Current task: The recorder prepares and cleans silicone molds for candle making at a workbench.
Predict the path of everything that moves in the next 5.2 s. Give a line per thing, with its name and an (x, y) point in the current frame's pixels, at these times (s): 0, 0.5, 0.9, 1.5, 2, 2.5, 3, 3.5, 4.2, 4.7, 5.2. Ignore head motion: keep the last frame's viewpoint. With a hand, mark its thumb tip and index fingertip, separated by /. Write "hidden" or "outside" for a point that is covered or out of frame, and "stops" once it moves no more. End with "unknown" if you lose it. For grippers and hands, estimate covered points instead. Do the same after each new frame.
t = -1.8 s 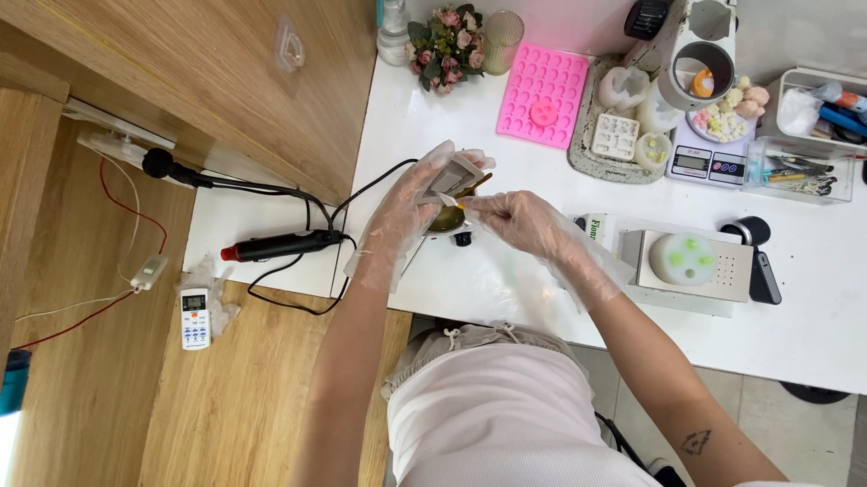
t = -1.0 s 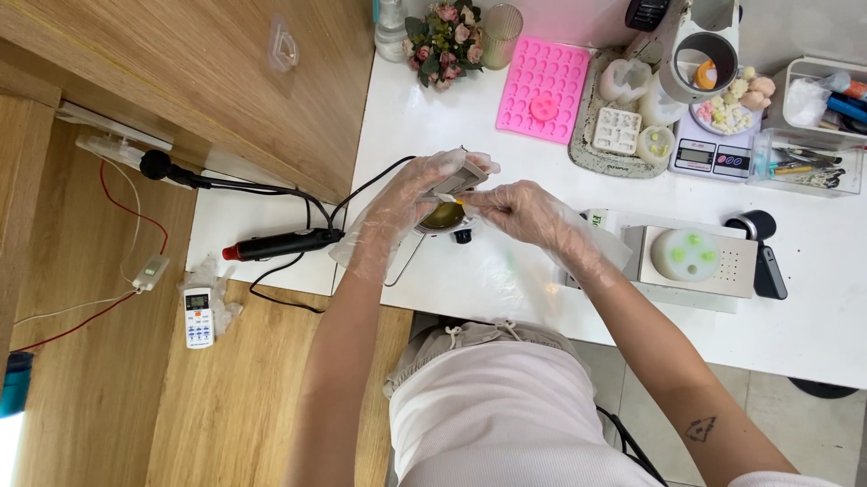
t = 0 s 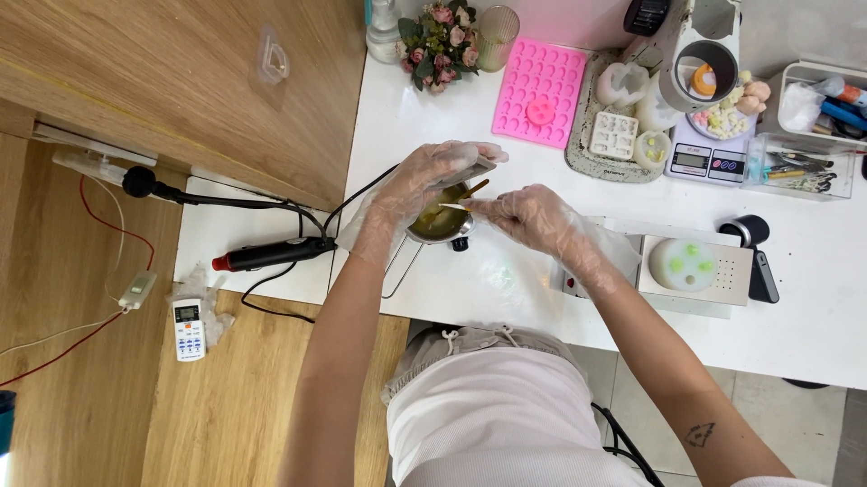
grey square silicone mold: (470, 170) (427, 186) (419, 204) (417, 201) (414, 194) (417, 191) (414, 196) (407, 185) (404, 191) (412, 193) (412, 204)
small spatula with yellow handle and white tip: (469, 208) (486, 219) (491, 224) (490, 211) (495, 214) (434, 240) (445, 237) (445, 234) (453, 230) (452, 231) (434, 237)
left hand: (466, 163)/(494, 156) (420, 163)/(431, 147) (409, 183)/(417, 162) (407, 181)/(407, 159) (392, 176)/(400, 158) (389, 167)/(400, 144) (398, 176)/(404, 154) (390, 167)/(389, 147) (385, 172)/(382, 151) (390, 164)/(405, 150) (392, 175)/(399, 158)
right hand: (484, 218)/(464, 203) (502, 231)/(487, 208) (508, 235)/(491, 217) (506, 224)/(490, 204) (510, 226)/(497, 208) (447, 258)/(440, 232) (457, 255)/(450, 232) (458, 254)/(450, 230) (464, 249)/(459, 226) (461, 243)/(459, 227) (440, 246)/(446, 240)

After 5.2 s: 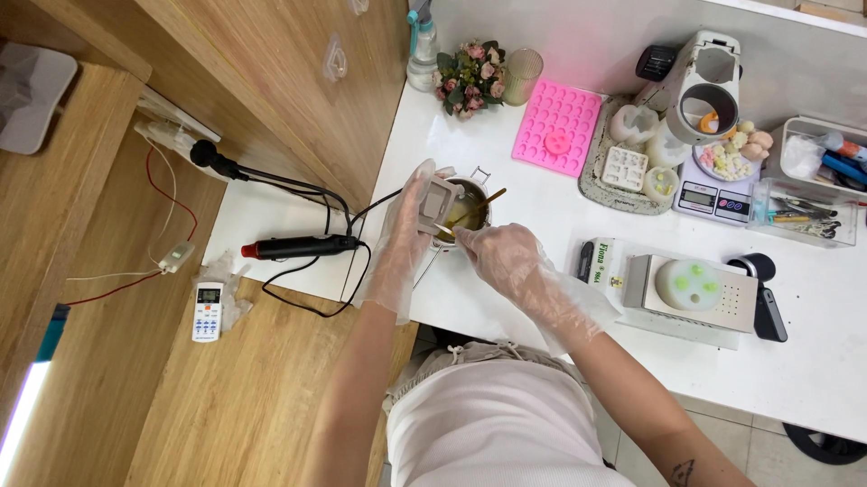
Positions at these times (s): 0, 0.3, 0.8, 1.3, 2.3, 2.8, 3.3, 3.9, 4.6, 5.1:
grey square silicone mold: (436, 206) (435, 211) (434, 211) (441, 210) (458, 186) (471, 176) (457, 173) (470, 171) (442, 185) (442, 193)
small spatula with yellow handle and white tip: (454, 234) (454, 234) (453, 242) (455, 238) (471, 218) (477, 216) (471, 203) (475, 225) (455, 223) (448, 229)
left hand: (423, 175)/(428, 166) (420, 182)/(424, 176) (418, 183)/(423, 176) (427, 181)/(440, 175) (438, 151)/(468, 153) (458, 150)/(482, 153) (452, 154)/(470, 150) (474, 177)/(482, 159) (454, 188)/(448, 170) (454, 200)/(448, 182)
right hand: (459, 241)/(465, 239) (463, 246)/(463, 236) (460, 249)/(460, 245) (463, 245)/(462, 240) (488, 229)/(473, 213) (497, 224)/(480, 212) (485, 214)/(476, 198) (493, 236)/(480, 221) (470, 234)/(461, 216) (459, 239)/(451, 221)

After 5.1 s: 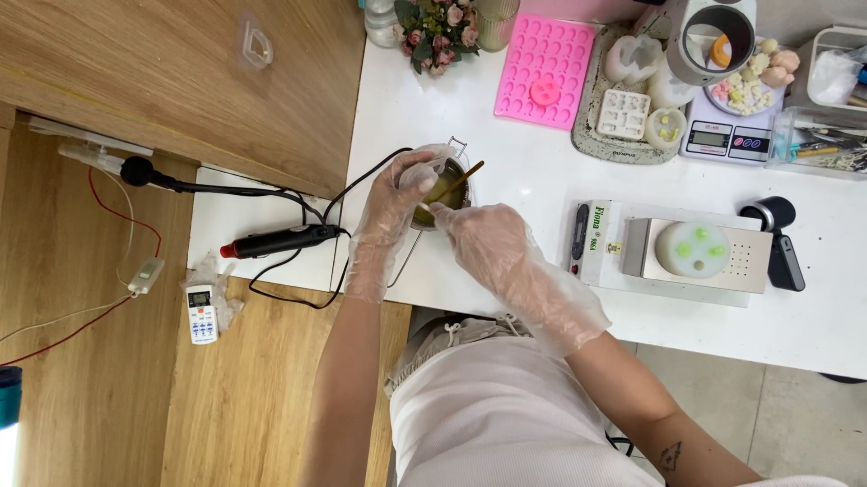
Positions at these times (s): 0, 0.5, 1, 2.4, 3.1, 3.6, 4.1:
grey square silicone mold: (423, 173) (419, 178) (417, 186) (398, 179) stops
small spatula with yellow handle and white tip: (433, 212) (425, 223) (438, 218) (427, 219) (440, 214) (446, 205) (454, 203)
left hand: (435, 182)/(429, 156) (418, 178)/(421, 151) (413, 176)/(419, 158) (353, 153)/(391, 143) (356, 148)/(391, 137) (351, 158)/(395, 145) (352, 150)/(401, 141)
right hand: (446, 223)/(436, 202) (444, 236)/(432, 215) (451, 232)/(444, 217) (441, 240)/(432, 212) (449, 231)/(447, 208) (453, 220)/(452, 201) (459, 218)/(460, 197)

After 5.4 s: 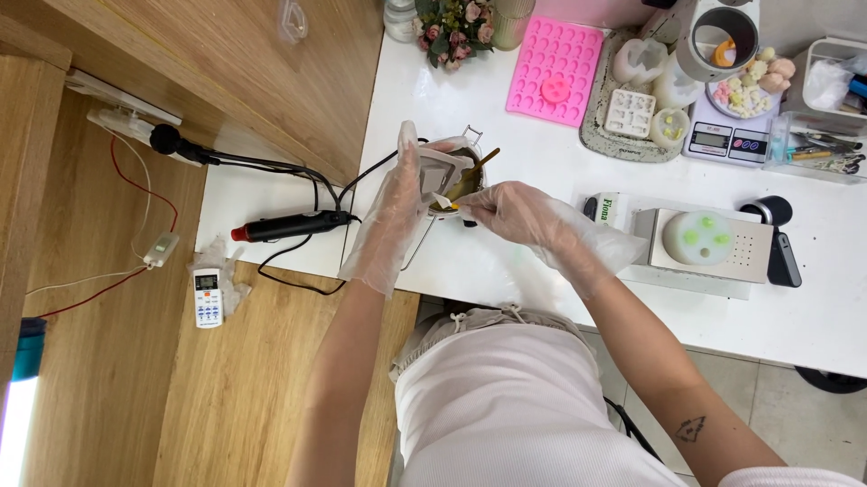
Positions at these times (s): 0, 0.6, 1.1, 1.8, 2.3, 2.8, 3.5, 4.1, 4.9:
grey square silicone mold: (435, 176) (449, 158) (452, 144) (468, 143) (429, 138) (427, 145) (417, 159) (413, 165) (390, 202)
small spatula with yellow handle and white tip: (455, 206) (463, 192) (482, 182) (475, 190) (465, 191) (463, 196) (453, 204) (459, 204) (485, 201)
left hand: (401, 133)/(449, 144) (421, 120)/(473, 129) (432, 112)/(474, 111) (448, 114)/(490, 112) (389, 107)/(421, 88) (386, 121)/(417, 101) (376, 136)/(405, 118) (367, 143)/(398, 127) (336, 189)/(355, 183)
right hand: (465, 213)/(461, 204) (479, 202)/(469, 190) (500, 193)/(485, 175) (493, 201)/(475, 185) (478, 209)/(469, 186) (468, 212)/(466, 191) (463, 223)/(458, 201) (467, 216)/(466, 201) (493, 210)/(490, 212)

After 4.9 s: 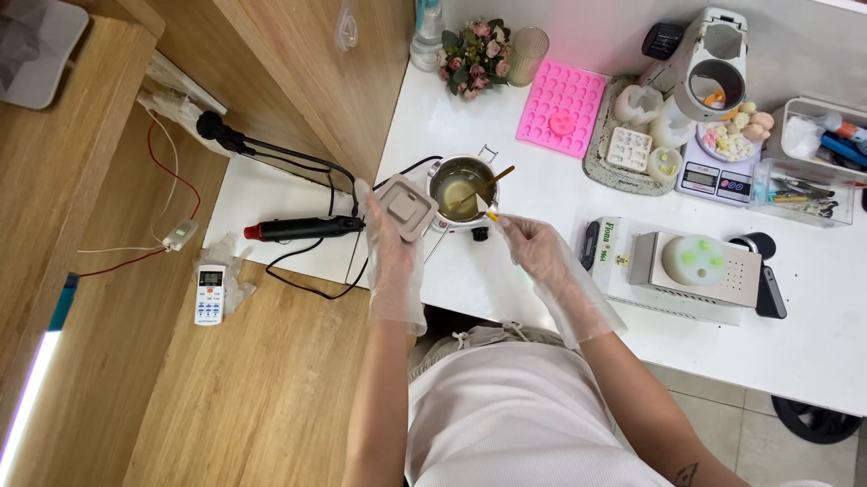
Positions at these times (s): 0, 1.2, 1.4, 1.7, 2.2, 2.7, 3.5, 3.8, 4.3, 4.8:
grey square silicone mold: (405, 207) (462, 265) (462, 264) (465, 268) (461, 265) (461, 263) (370, 295) (232, 320) (80, 154) (58, 146)
small spatula with yellow handle and white tip: (492, 215) (487, 231) (489, 232) (499, 227) (495, 231) (503, 247) (523, 241) (513, 223) (516, 228) (497, 224)
left hand: (359, 187)/(372, 188) (449, 228)/(459, 245) (449, 227)/(459, 246) (453, 233)/(461, 254) (450, 229)/(461, 247) (450, 229)/(455, 262) (324, 278)/(364, 274) (207, 325)/(142, 281) (121, 153)/(99, 180) (117, 147)/outside
right hand: (500, 223)/(495, 227) (497, 241)/(498, 234) (504, 245)/(501, 232) (510, 239)/(511, 230) (505, 237)/(508, 239) (514, 253)/(514, 260) (540, 249)/(536, 248) (532, 232)/(530, 227) (533, 235)/(534, 229) (513, 224)/(507, 218)

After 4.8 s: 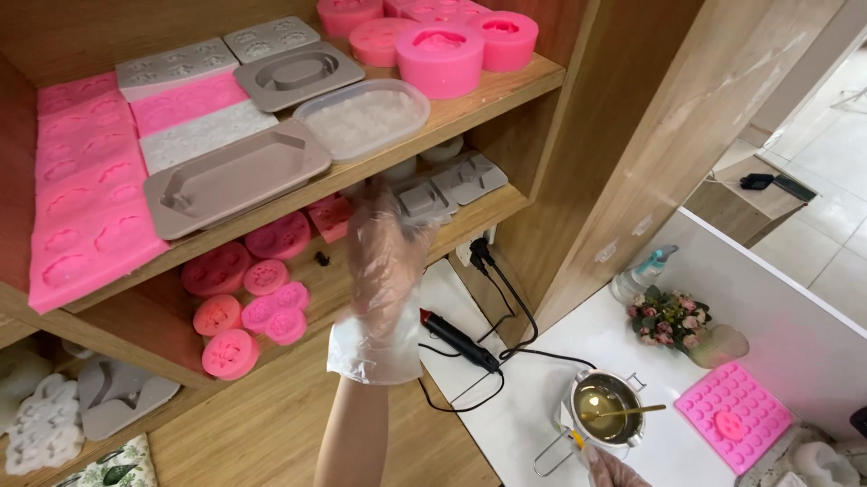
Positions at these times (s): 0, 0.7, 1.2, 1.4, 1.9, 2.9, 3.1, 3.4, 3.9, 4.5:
small spatula with yellow handle and white tip: (578, 440) (577, 101) outside outside (558, 112) (571, 472) outside outside outside (784, 484)
left hand: (442, 217)/(391, 176) (437, 215)/(380, 180) (454, 220)/(402, 178) (446, 224)/(402, 187) (464, 238)/(451, 212) (563, 429)/(589, 427) outside/(657, 484) outside outside outside
right hand: (596, 451)/(591, 442) (563, 125)/(582, 97) outside (475, 16)/outside (561, 157)/(570, 127) outside/(597, 473) outside outside outside outside

